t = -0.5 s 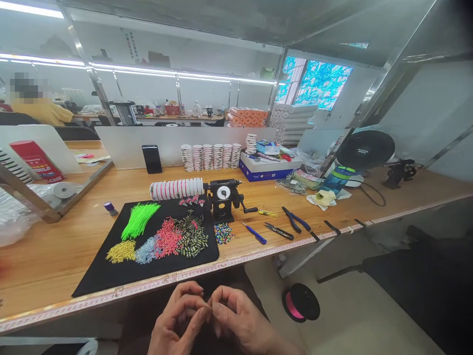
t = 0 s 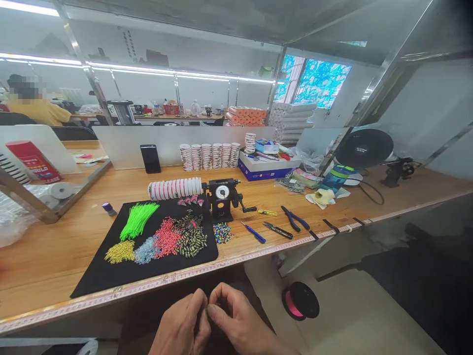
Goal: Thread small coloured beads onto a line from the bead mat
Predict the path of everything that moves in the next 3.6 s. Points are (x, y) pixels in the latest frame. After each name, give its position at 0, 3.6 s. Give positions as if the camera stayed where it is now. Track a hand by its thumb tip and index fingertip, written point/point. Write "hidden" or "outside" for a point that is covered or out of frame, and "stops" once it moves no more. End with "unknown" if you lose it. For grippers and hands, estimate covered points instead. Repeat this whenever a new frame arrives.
thin line with small beads: (206, 304) (219, 298)
left hand: (202, 306)/(201, 322) (222, 309)/(219, 324)
right hand: (206, 307)/(212, 312) (224, 281)/(224, 304)

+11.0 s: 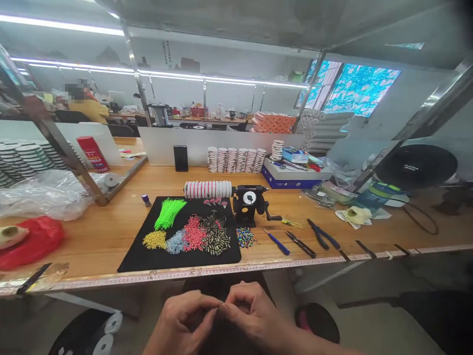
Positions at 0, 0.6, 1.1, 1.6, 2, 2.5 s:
thin line with small beads: (220, 306) (233, 318) (236, 310) (235, 303) (237, 301) (242, 302)
left hand: (214, 310)/(221, 315) (226, 314)/(230, 304) (226, 305)/(228, 317) (228, 306)/(234, 309) (227, 304)/(229, 307) (233, 302)/(233, 311)
right hand: (216, 309)/(227, 325) (232, 308)/(234, 330) (243, 304)/(240, 322) (237, 300)/(235, 318) (245, 293)/(243, 311) (252, 293)/(248, 310)

